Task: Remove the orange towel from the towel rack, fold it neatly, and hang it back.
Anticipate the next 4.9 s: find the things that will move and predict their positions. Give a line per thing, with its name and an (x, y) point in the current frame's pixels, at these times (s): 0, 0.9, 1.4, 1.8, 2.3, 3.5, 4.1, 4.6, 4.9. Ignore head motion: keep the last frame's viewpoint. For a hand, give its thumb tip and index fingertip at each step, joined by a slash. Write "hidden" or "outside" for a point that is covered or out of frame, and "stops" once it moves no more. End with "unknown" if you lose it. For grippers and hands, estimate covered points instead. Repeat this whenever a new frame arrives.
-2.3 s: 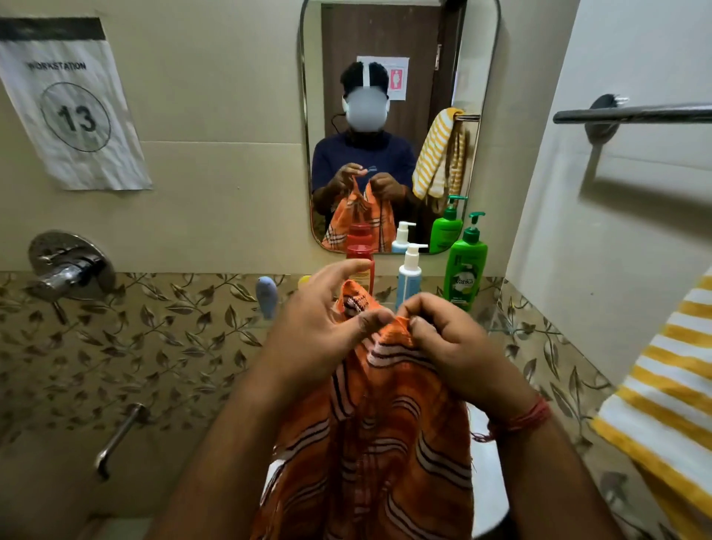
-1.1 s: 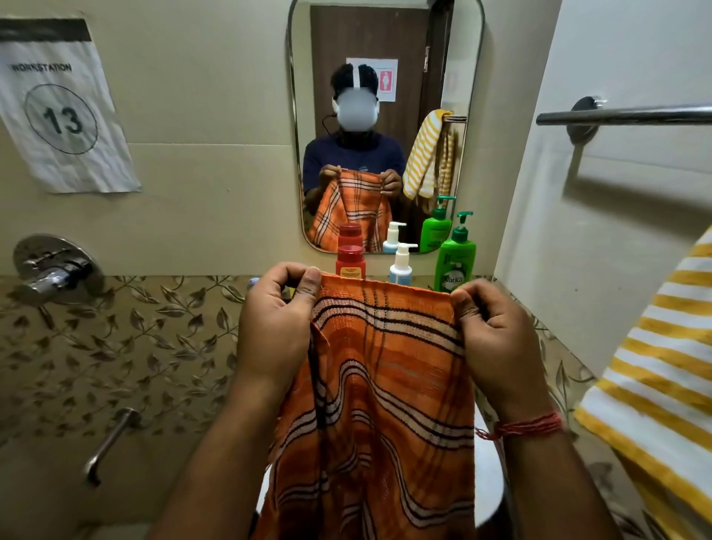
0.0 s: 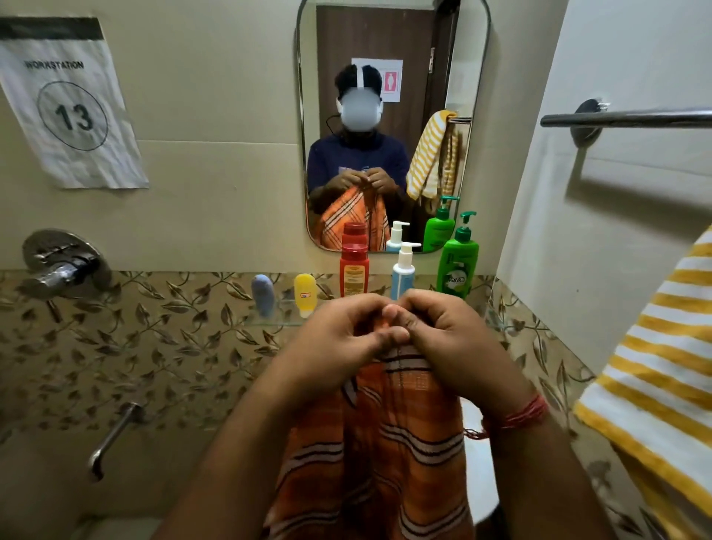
orange plaid towel: (373, 448) (364, 424) (369, 416) (367, 432) (367, 446) (351, 459) (368, 457) (364, 444) (370, 456)
left hand: (403, 333)/(408, 317) (340, 293)/(341, 293) (329, 280)/(335, 294) (367, 306)/(368, 317) (381, 317)/(384, 323) (404, 323)/(399, 323) (382, 296)/(382, 296) (361, 304)/(366, 313) (379, 309)/(385, 319)
right hand: (382, 307)/(389, 330) (434, 318)/(444, 345) (428, 321)/(435, 343) (416, 321)/(420, 337) (420, 336)/(419, 321) (402, 333)/(418, 326) (373, 353)/(397, 357) (383, 341)/(396, 348) (386, 334)/(397, 338)

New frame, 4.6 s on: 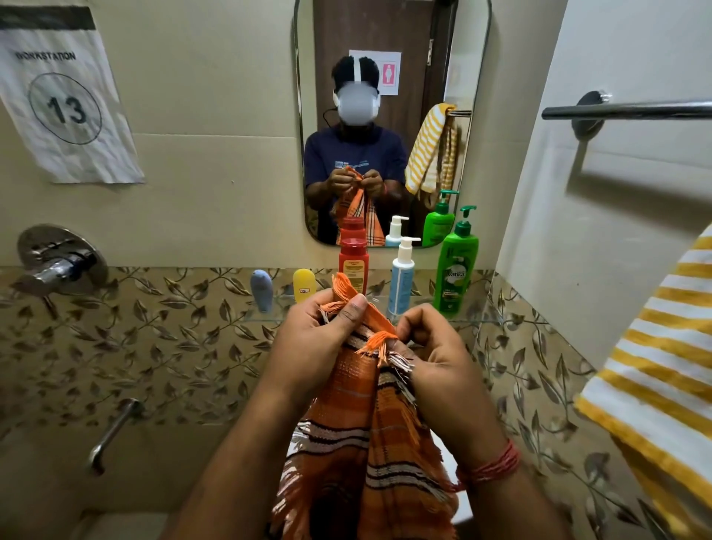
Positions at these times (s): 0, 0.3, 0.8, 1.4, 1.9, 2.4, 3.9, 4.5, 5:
orange plaid towel: (367, 440) (373, 452) (380, 461) (377, 480) (366, 495) (376, 516) outside outside outside
left hand: (363, 299)/(368, 308) (381, 304)/(387, 314) (393, 326)/(409, 317) (379, 340)/(413, 329) (394, 348)/(413, 358) (371, 339)/(389, 363) (422, 400)/(393, 374) (418, 385)/(402, 380) (402, 369)/(389, 362)
right hand: (385, 336)/(399, 343) (388, 330)/(400, 333) (393, 322)/(391, 316) (389, 325)/(408, 327) (398, 355)/(409, 376) (404, 397)/(411, 413) (438, 387)/(426, 395) (424, 386)/(415, 394) (420, 408)/(425, 408)

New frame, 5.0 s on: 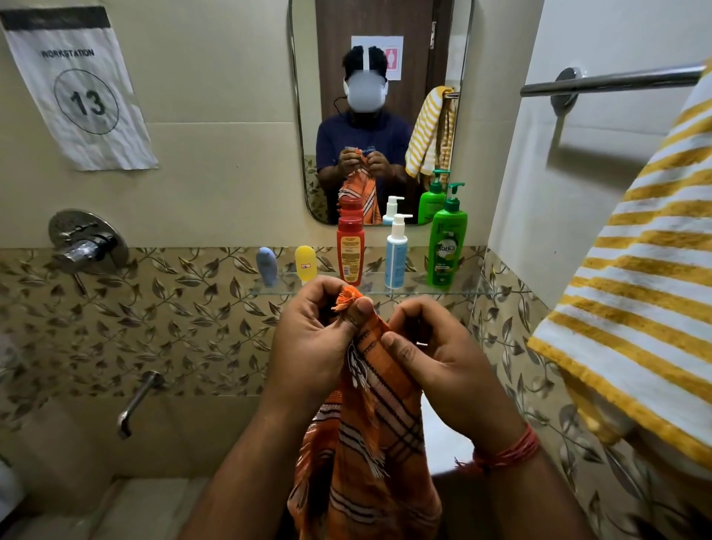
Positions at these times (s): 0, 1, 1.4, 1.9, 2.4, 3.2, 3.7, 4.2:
orange plaid towel: (365, 434) (342, 394) (328, 385) (318, 376) (320, 372) (316, 371) (324, 368) (341, 377)
left hand: (370, 303)/(362, 301) (350, 270)/(342, 269) (331, 259)/(325, 261) (266, 234)/(257, 238) (277, 221)/(269, 227) (273, 217)/(263, 223) (259, 222)/(249, 228) (326, 245)/(324, 248)
right hand: (385, 336)/(389, 335) (351, 324)/(356, 315) (332, 351)/(329, 362) (369, 398)/(386, 408) (352, 374)/(361, 378) (327, 362)/(356, 381) (373, 347)/(389, 370) (397, 306)/(399, 331)

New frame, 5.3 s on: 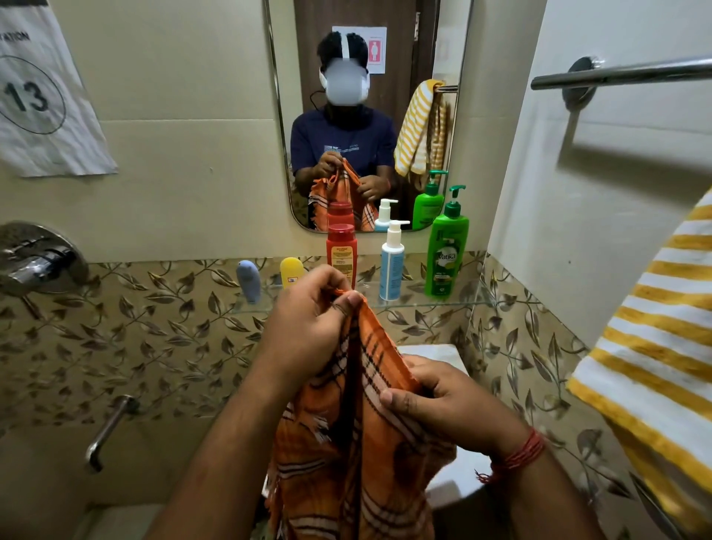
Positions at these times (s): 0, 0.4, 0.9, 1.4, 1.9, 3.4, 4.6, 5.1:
orange plaid towel: (356, 434) (367, 429) (357, 422) (354, 422) (345, 428) (385, 441) (350, 426) (356, 430)
left hand: (357, 291)/(355, 297) (305, 271)/(303, 278) (318, 272)/(316, 280) (304, 270)/(303, 275) (306, 271)/(305, 278) (384, 337)/(393, 337) (267, 288)/(278, 287) (268, 294)/(276, 293)
right hand: (380, 387)/(373, 396) (399, 381)/(404, 399) (414, 371)/(396, 357) (406, 380)/(398, 390) (401, 414)/(409, 428) (398, 346)/(396, 362) (444, 345)/(445, 360) (459, 352)/(470, 368)

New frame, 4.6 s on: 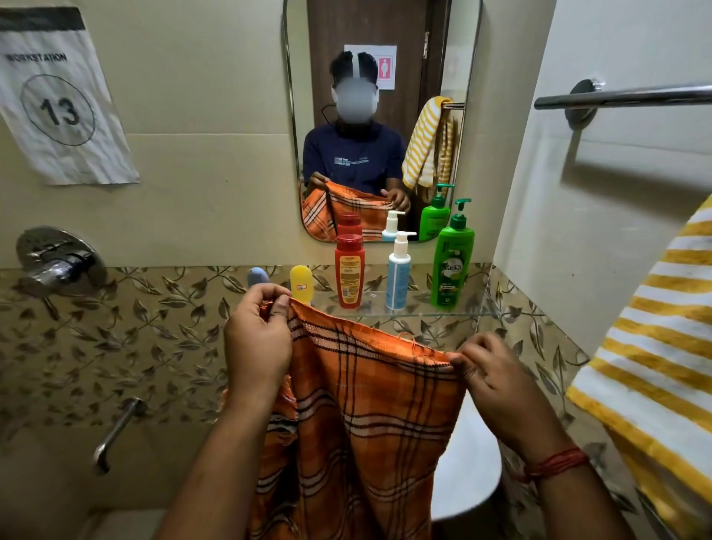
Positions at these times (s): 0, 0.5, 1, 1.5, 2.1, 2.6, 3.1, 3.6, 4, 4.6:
orange plaid towel: (356, 429) (362, 432) (373, 426) (384, 428) (371, 442) (364, 448) (376, 445) (384, 444) (383, 437) (380, 435)
left hand: (279, 294)/(289, 293) (280, 300)/(287, 299) (284, 302)/(291, 301) (307, 296)/(308, 294) (333, 267)/(360, 263) (371, 283)/(379, 276) (376, 337)/(374, 348) (369, 336)/(371, 316) (375, 306)/(371, 316) (392, 324)/(390, 320)
right hand: (448, 353)/(449, 368) (461, 358)/(472, 375) (479, 350)/(489, 347) (496, 330)/(495, 306) (400, 345)/(389, 333) (377, 360)/(368, 354) (388, 352)/(380, 351) (395, 356)/(390, 356) (398, 354)/(393, 356) (386, 314)/(389, 313)

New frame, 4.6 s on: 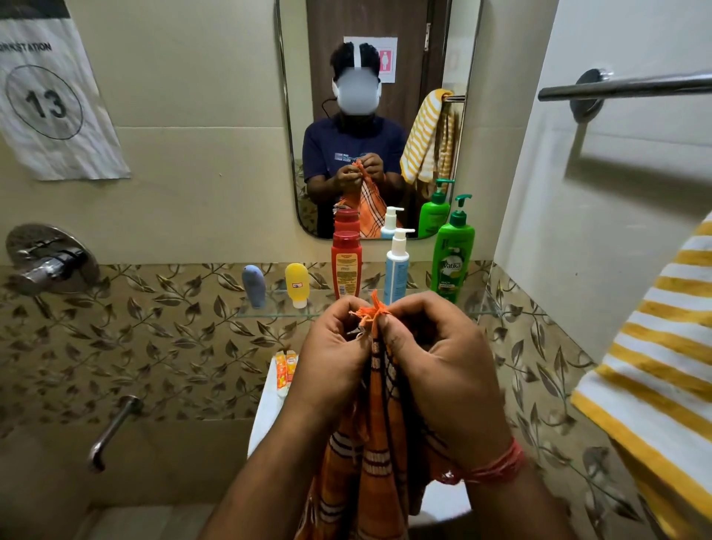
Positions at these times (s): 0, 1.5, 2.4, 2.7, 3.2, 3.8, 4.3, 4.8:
orange plaid towel: (373, 445) (334, 404) (335, 420) (344, 426) (351, 452) (338, 498) (337, 482) (337, 487)
left hand: (387, 327)/(385, 324) (294, 284)/(298, 263) (217, 301)/(213, 284) (218, 308)/(215, 293) (201, 326)/(200, 307) (170, 347)/(167, 327) (170, 339)/(166, 322) (178, 343)/(172, 333)
right hand: (380, 318)/(383, 316) (371, 403)/(395, 413) (434, 386)/(450, 390) (462, 363)/(469, 367) (478, 382)/(448, 341) (489, 384)/(467, 370) (513, 386)/(469, 354) (511, 347)/(502, 337)

